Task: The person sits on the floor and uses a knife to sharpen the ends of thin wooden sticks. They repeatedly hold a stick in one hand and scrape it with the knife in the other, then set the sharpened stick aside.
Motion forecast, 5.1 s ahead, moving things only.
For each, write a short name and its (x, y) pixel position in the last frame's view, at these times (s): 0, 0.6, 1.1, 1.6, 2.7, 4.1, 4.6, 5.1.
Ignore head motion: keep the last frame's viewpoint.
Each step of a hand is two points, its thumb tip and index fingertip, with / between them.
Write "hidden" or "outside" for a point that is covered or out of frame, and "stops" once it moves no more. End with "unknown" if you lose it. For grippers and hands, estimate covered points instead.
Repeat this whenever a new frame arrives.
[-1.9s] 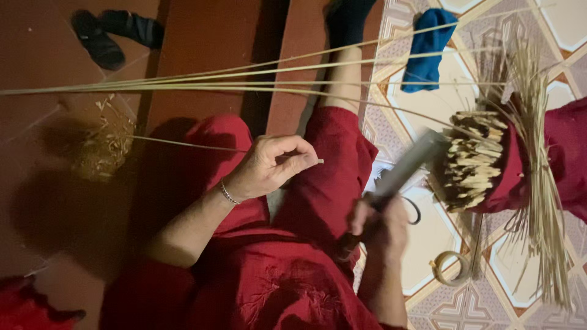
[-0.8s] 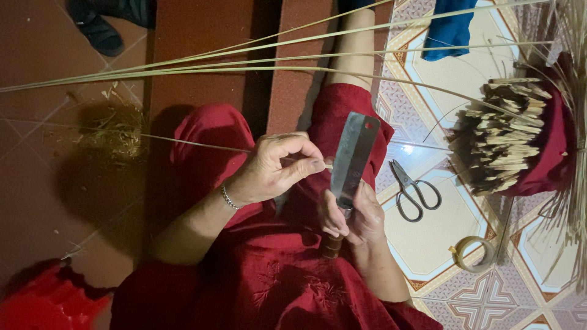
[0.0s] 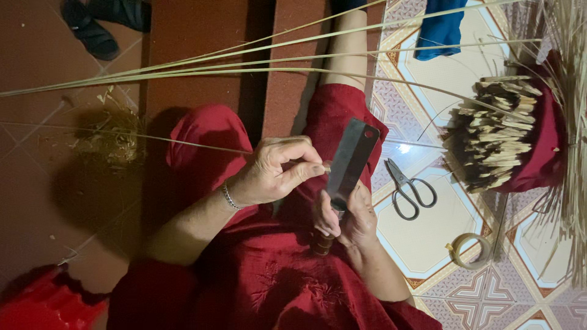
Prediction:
cleaver knife with wooden handle: (344, 182) (323, 172) (323, 167) (307, 161) (300, 137) (303, 93) (302, 83) (310, 81)
long thin bamboo strip: (186, 143) (157, 131) (150, 118) (139, 115) (138, 91) (135, 53) (131, 32) (139, 35)
left hand: (324, 168)/(317, 166) (303, 165)/(296, 163) (292, 151)/(293, 150) (283, 145)/(278, 141) (281, 122)/(272, 123) (278, 79)/(274, 81) (277, 62)/(273, 65) (285, 64)/(278, 72)
right hand: (361, 191)/(326, 163) (339, 176)/(312, 163) (338, 174)/(306, 147) (324, 165)/(293, 140) (316, 141)/(287, 126) (318, 90)/(288, 84) (317, 75)/(290, 72) (328, 76)/(296, 77)

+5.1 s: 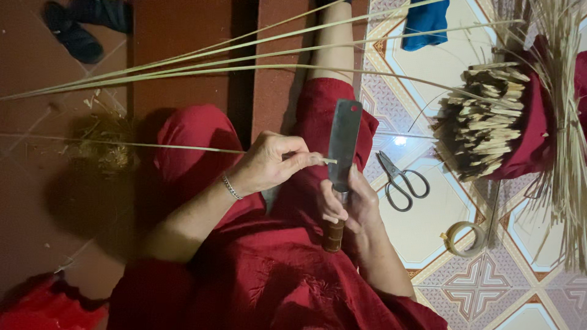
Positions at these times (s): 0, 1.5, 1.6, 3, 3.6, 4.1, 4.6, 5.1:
cleaver knife with wooden handle: (340, 170) (329, 152) (331, 148) (373, 131) (404, 120) (346, 115) (355, 129) (350, 130)
long thin bamboo strip: (182, 148) (184, 143) (184, 137) (228, 118) (163, 124) (198, 108) (227, 113) (226, 116)
left hand: (318, 158)/(310, 162) (316, 140)/(311, 143) (317, 134)/(310, 124) (176, 61)/(194, 70) outside/(273, 6) (351, 60)/outside (322, 108)/(319, 112) (321, 112)/(317, 117)
right hand: (358, 166)/(325, 164) (345, 147)/(320, 142) (348, 142)/(326, 138) (392, 121)/(370, 129) (419, 115)/(390, 113) (364, 99)/(334, 103) (371, 112)/(336, 108) (367, 118)/(335, 113)

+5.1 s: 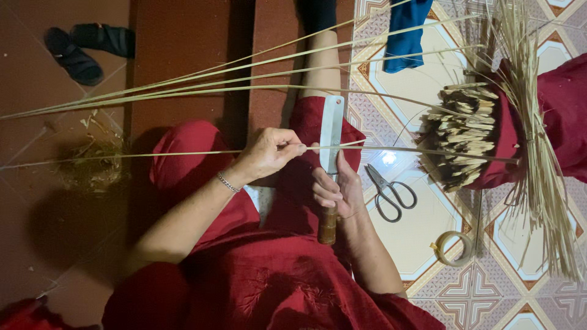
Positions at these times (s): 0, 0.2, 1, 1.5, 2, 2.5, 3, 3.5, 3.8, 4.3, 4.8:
cleaver knife with wooden handle: (329, 162) (330, 162) (328, 166) (340, 147) (366, 144) (293, 164) (317, 151) (345, 134) (367, 135) (355, 126) (330, 119)
long thin bamboo strip: (220, 152) (220, 152) (219, 147) (263, 133) (239, 137) (222, 145) (218, 142) (267, 125) (258, 119) (258, 123) (180, 150)
left hand: (303, 147)/(300, 151) (304, 148)/(301, 152) (367, 139)/(357, 138) (250, 58)/(268, 79) outside/(174, 39) (395, 33)/(415, 45) (360, 111)/(352, 106) (281, 27)/(292, 36) outside outside (348, 62)/(343, 10)
right hand: (344, 151)/(316, 148) (346, 152)/(317, 147) (336, 142)/(323, 160) (353, 135)/(335, 138) (382, 132)/(365, 136) (297, 142)/(283, 152) (319, 129)/(313, 152) (360, 121)/(343, 130) (381, 123)/(366, 127) (373, 117)/(344, 116) (346, 100)/(326, 115)

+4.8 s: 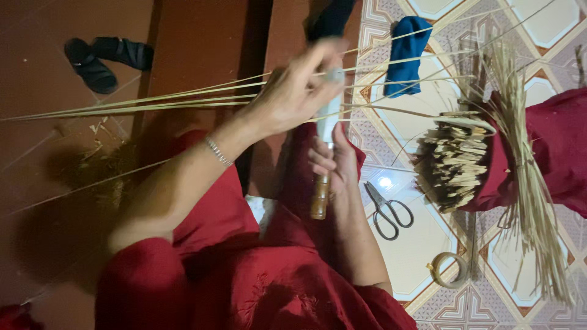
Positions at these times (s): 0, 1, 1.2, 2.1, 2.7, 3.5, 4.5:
cleaver knife with wooden handle: (326, 136) hidden hidden (379, 144) (394, 104) (263, 142) (278, 105)
long thin bamboo strip: (183, 156) (380, 282) (424, 310) (266, 170) (246, 135) (281, 135) (244, 103)
left hand: (343, 84)/(340, 40) (231, 272)/(231, 255) (217, 270)/(219, 252) (231, 166)/(223, 171) (222, 144)/(210, 147) (258, 142)/(240, 147) (214, 111)/(195, 126)
right hand: (341, 120)/(322, 131) (344, 297)/(315, 296) (349, 312)/(315, 311) (403, 152)/(361, 148) (416, 96)/(388, 107) (275, 140)/(262, 148) (273, 69)/(266, 112)

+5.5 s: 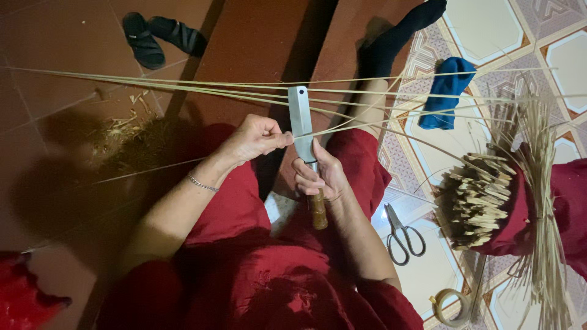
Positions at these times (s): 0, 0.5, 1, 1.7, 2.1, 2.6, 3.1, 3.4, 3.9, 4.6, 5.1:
cleaver knife with wooden handle: (305, 149) (299, 152) (309, 160) (300, 158) (283, 241) (278, 256) (354, 170) (357, 146) (361, 117) (379, 99) (376, 99)
long thin bamboo strip: (307, 135) (309, 137) (310, 145) (310, 147) (350, 232) (278, 263) (282, 167) (274, 148) (267, 119) (292, 103) (299, 95)
left hand: (290, 137)/(275, 147) (287, 141)/(276, 149) (286, 150)/(279, 155) (283, 150)/(276, 151) (247, 225)/(246, 220) (219, 202)/(225, 196) (211, 151)/(210, 150) (234, 143)/(231, 146) (224, 123)/(226, 127) (217, 120)/(219, 123) (226, 116)/(229, 124)
right hand: (318, 139)/(296, 150) (310, 146)/(293, 147) (321, 149)/(292, 151) (313, 152)/(292, 152) (304, 245)/(284, 228) (311, 260)/(284, 244) (373, 179)/(337, 171) (373, 144)/(342, 143) (375, 108)/(351, 110) (391, 72)/(372, 80) (394, 78)/(361, 70)

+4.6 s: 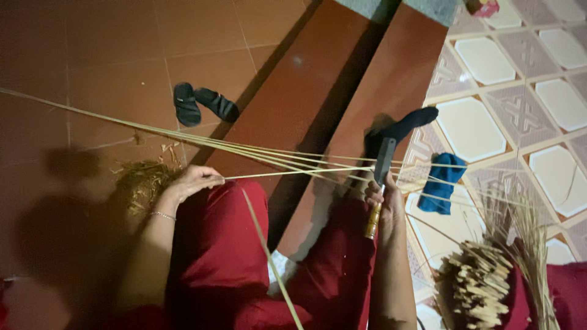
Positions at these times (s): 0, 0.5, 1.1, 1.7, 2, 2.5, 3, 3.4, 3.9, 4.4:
cleaver knife with wooden handle: (380, 180) (377, 180) (290, 210) (298, 223) (295, 226) (296, 227) (304, 227) (300, 231) (301, 231) (307, 246)
long thin bamboo strip: (303, 171) (310, 166) (331, 194) (340, 206) (345, 211) (357, 207) (372, 208) (377, 212) (389, 210) (406, 213)
left hand: (233, 177)/(234, 179) (242, 174)/(242, 182) (284, 192)/(278, 199) (282, 203)/(274, 208) (290, 207)/(278, 211) (291, 213)/(283, 217) (291, 211)/(283, 216) (290, 211)/(281, 216) (296, 213)/(285, 218) (347, 223)/(350, 194)
right hand: (391, 159)/(374, 163) (393, 164)/(365, 153) (300, 193)/(280, 202) (312, 209)/(286, 210) (307, 212)/(291, 225) (308, 210)/(292, 232) (315, 213)/(293, 213) (313, 210)/(300, 234) (314, 213)/(300, 239) (322, 205)/(302, 209)

